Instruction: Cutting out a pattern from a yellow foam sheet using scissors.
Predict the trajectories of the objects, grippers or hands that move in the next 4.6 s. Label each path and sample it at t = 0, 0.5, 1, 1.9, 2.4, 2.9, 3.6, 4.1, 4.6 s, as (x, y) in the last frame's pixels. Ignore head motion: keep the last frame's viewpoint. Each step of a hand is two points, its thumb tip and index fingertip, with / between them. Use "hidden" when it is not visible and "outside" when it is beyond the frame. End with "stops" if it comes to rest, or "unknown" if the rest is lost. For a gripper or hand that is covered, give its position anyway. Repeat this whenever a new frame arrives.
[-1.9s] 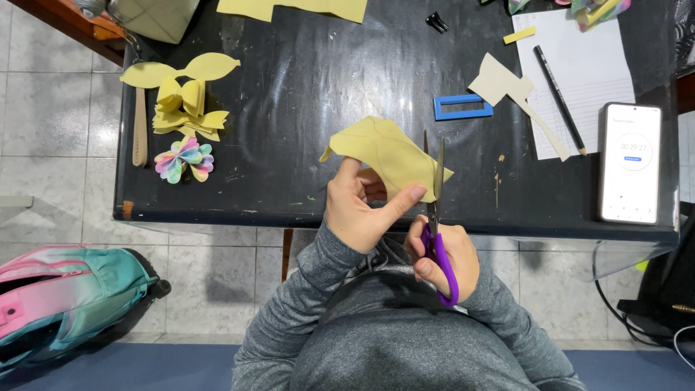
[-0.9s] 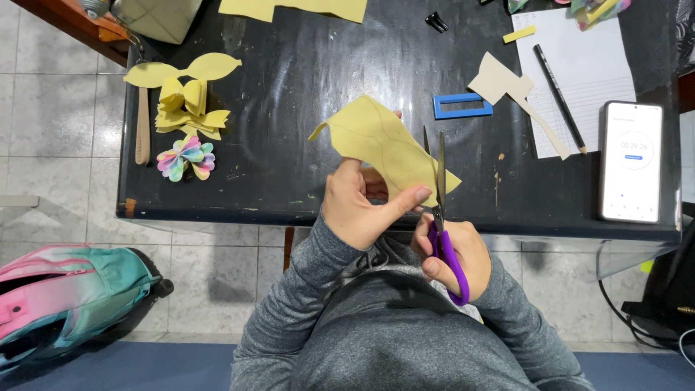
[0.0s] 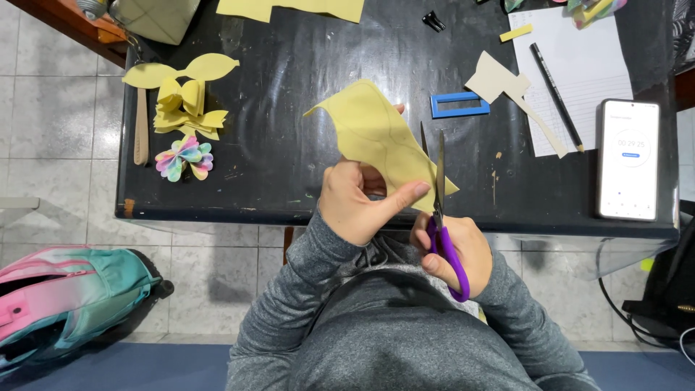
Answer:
yellow foam piece with traced pattern: (383, 139) (384, 139) (391, 142) (400, 145) (398, 151) (403, 148) (400, 149) (406, 158) (409, 154)
left hand: (426, 185)/(399, 175) (422, 182)/(396, 169) (423, 186)/(389, 183) (428, 189)/(391, 158) (425, 192)/(392, 159) (423, 186)/(393, 130) (415, 191)/(394, 124) (418, 198)/(399, 121) (414, 185)/(393, 113)
right hand: (417, 256)/(425, 248) (413, 259)/(428, 254) (422, 254)/(427, 245) (424, 258)/(429, 245) (424, 263)/(440, 257) (425, 258)/(433, 247) (428, 265)/(440, 255) stops

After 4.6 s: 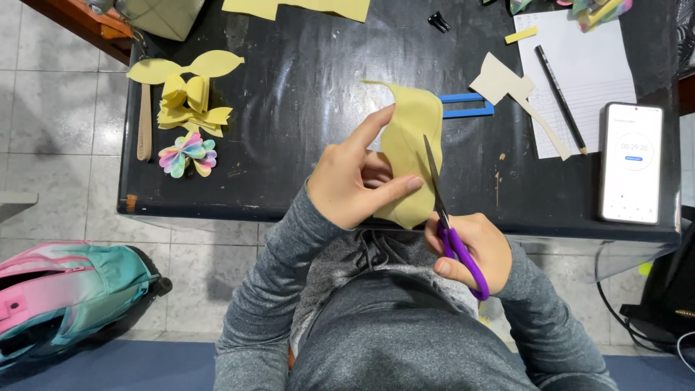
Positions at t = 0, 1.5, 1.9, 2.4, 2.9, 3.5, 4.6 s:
yellow foam piece with traced pattern: (413, 152) (422, 161) (422, 161) (425, 163) (423, 167) (425, 168) (421, 171)
left hand: (418, 183)/(397, 111) (421, 198)/(418, 118) (422, 199)/(419, 120) (421, 183)/(414, 118) (423, 192)/(405, 123) (426, 193)/(402, 116) (425, 176)/(411, 177)
right hand: (433, 266)/(445, 256) (436, 266)/(450, 251) (432, 264)/(449, 252) (425, 252)/(442, 252) (418, 251)/(411, 236) (422, 247)/(433, 248) (420, 252)/(430, 245)

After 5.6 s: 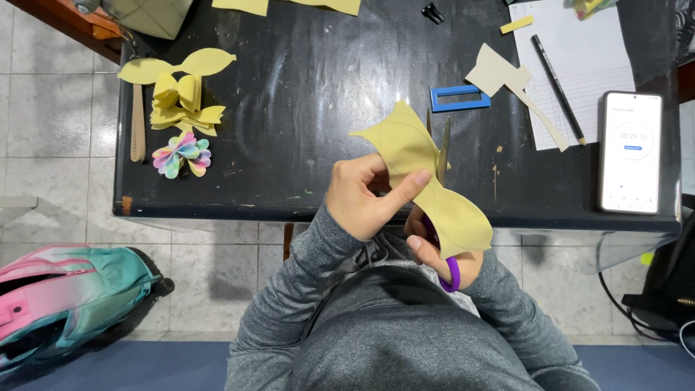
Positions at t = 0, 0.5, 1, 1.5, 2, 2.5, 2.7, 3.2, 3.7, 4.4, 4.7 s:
left hand: (427, 173)/(412, 184) (433, 170)/(421, 179) (435, 170)/(418, 186) (429, 169)/(422, 170) (429, 167)/(420, 173) (424, 159)/(406, 177) (422, 161)/(407, 175) (426, 161)/(401, 182) (438, 163)/(394, 192) (437, 173)/(406, 193) (436, 175)/(408, 194)
right hand: (408, 237)/(418, 241) (408, 239)/(410, 224) (414, 237)/(411, 228) (406, 245)/(422, 229) (412, 234)/(437, 241) (411, 232)/(431, 235) (413, 233)/(436, 241) (428, 243)/(447, 244) (429, 244)/(442, 240) (419, 239)/(439, 233) (423, 243)/(442, 239)

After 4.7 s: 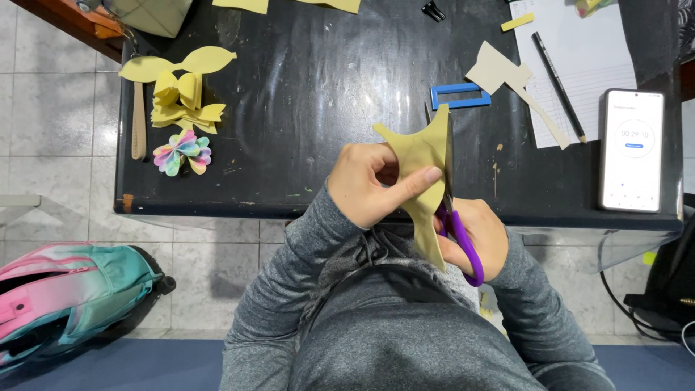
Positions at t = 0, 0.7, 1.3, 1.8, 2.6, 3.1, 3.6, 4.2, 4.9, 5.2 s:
left hand: (435, 172)/(407, 191) (436, 175)/(422, 182) (431, 175)/(414, 186) (428, 172)/(413, 183) (428, 174)/(419, 179) (427, 175)/(417, 181) (427, 169)/(423, 178) (432, 168)/(426, 183) (439, 167)/(430, 186) (437, 167)/(433, 175)
right hand: (422, 240)/(442, 237) (422, 236)/(436, 232) (431, 238)/(451, 242) (428, 234)/(441, 232) (430, 235)/(442, 232) (433, 239)/(452, 237) (432, 239)/(448, 237) (432, 235)/(445, 234) (421, 228)/(428, 226) (425, 225)/(437, 226)

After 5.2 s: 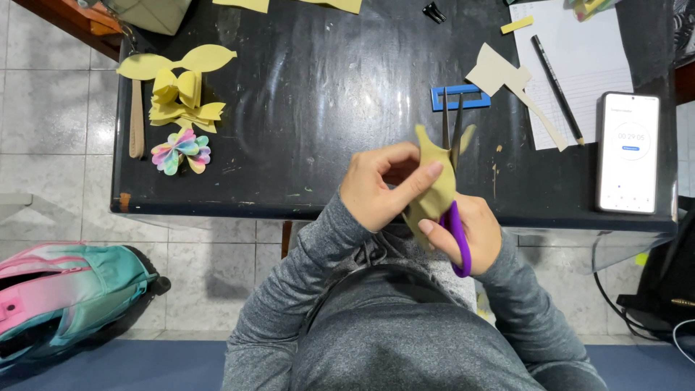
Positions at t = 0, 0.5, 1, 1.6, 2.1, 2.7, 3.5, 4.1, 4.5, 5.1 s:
purple-handled scissors: (453, 193) (455, 195) (455, 195) (462, 184) (441, 191) (438, 197) (450, 198) (452, 202) stops
yellow foam piece with traced pattern: (433, 182) (410, 179) (407, 177) (411, 150) (401, 142) (399, 125) (411, 124) (417, 128) (421, 128) (423, 126)
left hand: (439, 166)/(434, 174) (426, 160)/(423, 164) (426, 161)/(426, 166) (437, 193)/(415, 205) (427, 160)/(417, 181) (424, 142)/(419, 155) (424, 158)/(419, 167) (429, 166)/(427, 170) (432, 166)/(427, 172) (436, 165)/(430, 172)
right hand: (425, 225)/(437, 226) (436, 238)/(449, 226) (439, 234)/(446, 228) (440, 220)/(456, 228) (413, 225)/(431, 225) (412, 232)/(430, 228) (428, 239)/(444, 228) (433, 242)/(436, 225) (436, 241)/(437, 227) (434, 239)/(438, 230)

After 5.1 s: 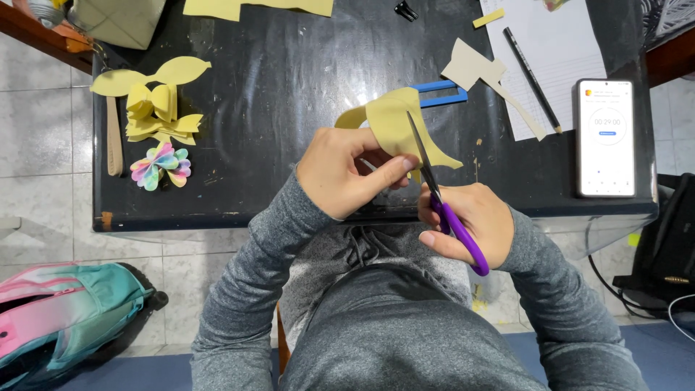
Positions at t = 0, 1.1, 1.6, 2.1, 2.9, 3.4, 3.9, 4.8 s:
yellow foam piece with traced pattern: (394, 122) (398, 124) (401, 121) (403, 123) (388, 110) (385, 113) (388, 115) (380, 113)
left hand: (410, 159)/(406, 166) (409, 160)/(406, 168) (413, 164)/(408, 171) (417, 159)/(407, 112) (418, 164)/(374, 100) (414, 165)/(370, 98) (423, 167)/(384, 80) (417, 164)/(381, 77)
right hand: (417, 233)/(421, 224) (419, 238)/(431, 228) (418, 240)/(429, 227) (421, 234)/(436, 228) (404, 235)/(419, 226) (405, 233)/(423, 233) (408, 235)/(419, 224) (409, 234)/(425, 233)

